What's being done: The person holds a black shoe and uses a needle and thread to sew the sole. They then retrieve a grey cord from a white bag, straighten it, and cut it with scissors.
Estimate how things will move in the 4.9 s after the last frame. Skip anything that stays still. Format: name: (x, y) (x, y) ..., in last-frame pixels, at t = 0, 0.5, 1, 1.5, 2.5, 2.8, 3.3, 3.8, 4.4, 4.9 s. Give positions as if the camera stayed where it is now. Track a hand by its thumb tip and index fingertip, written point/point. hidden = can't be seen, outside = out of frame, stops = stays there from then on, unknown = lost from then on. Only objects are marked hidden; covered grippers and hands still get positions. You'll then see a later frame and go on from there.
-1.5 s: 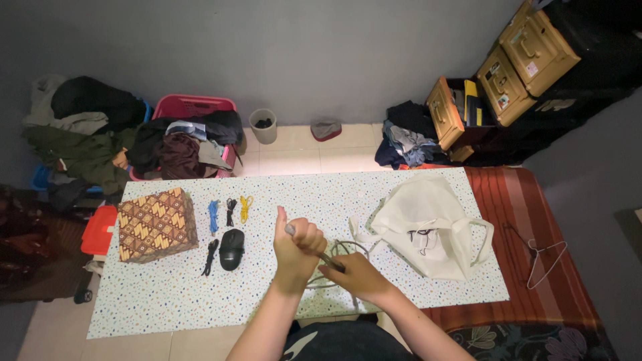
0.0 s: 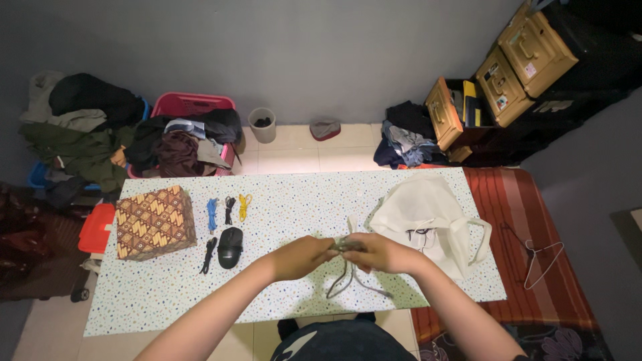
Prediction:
grey cord: (344, 249) (339, 238) (340, 221) (339, 252) (319, 241) (321, 237) (292, 227) (272, 234) (272, 239) (272, 230)
left hand: (337, 254)/(329, 256) (335, 240)/(334, 243) (338, 230)/(343, 224) (344, 248)/(345, 256) (326, 221)/(327, 239) (314, 219)/(321, 233) (274, 203)/(288, 218) (235, 195)/(250, 209) (212, 196)/(227, 209) (164, 200)/(182, 210)
right hand: (346, 258)/(343, 256) (364, 221)/(355, 233) (361, 221)/(349, 208) (342, 226)/(337, 221) (324, 240)/(332, 216) (323, 248)/(327, 218) (325, 250)/(319, 232) (343, 266)/(340, 267) (391, 233)/(393, 239) (418, 225)/(421, 230)

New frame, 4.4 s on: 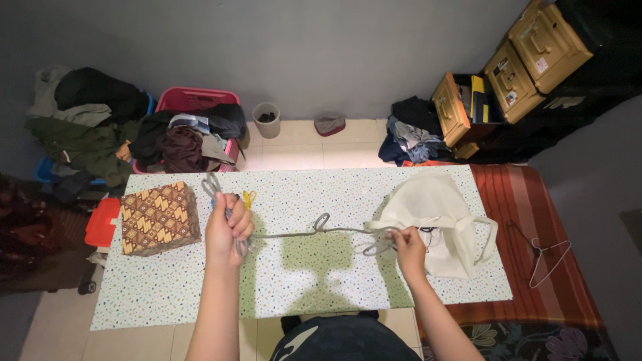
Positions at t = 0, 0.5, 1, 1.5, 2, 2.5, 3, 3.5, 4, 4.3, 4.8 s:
grey cord: (276, 237) (276, 228) (280, 236) (291, 230) (332, 258) (346, 251) (354, 244) (357, 247) (357, 247) (358, 245) (349, 251)
left hand: (216, 194)/(231, 207) (168, 198)/(186, 208) (214, 191)/(231, 208) (290, 205)/(292, 230) (336, 236)/(327, 260) (351, 264)/(343, 271) (352, 254)/(345, 264) (354, 254)/(348, 272) (354, 251)/(348, 272) (354, 252)/(343, 272) (356, 254)/(355, 265)
right hand: (395, 232)/(397, 238) (423, 224)/(426, 230) (358, 261)/(357, 250) (314, 263)/(312, 232) (371, 187)/(349, 207) (392, 180)/(381, 213) (398, 179)/(378, 195) (384, 190)/(375, 220) (381, 189)/(375, 220) (388, 189)/(384, 219) (371, 189)/(372, 222)

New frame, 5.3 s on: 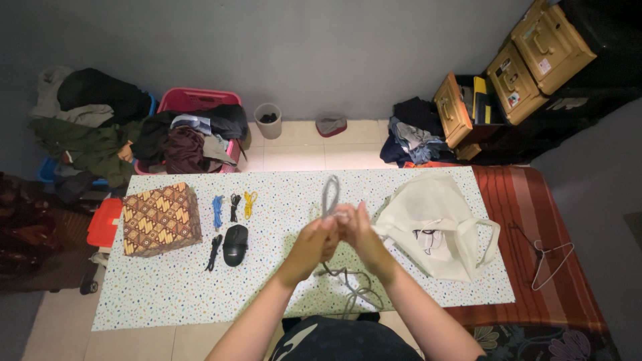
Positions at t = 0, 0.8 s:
grey cord: (330, 233) (299, 235)
left hand: (332, 220)/(332, 242) (280, 202)/(292, 216)
right hand: (360, 202)/(326, 216) (316, 260)/(310, 252)

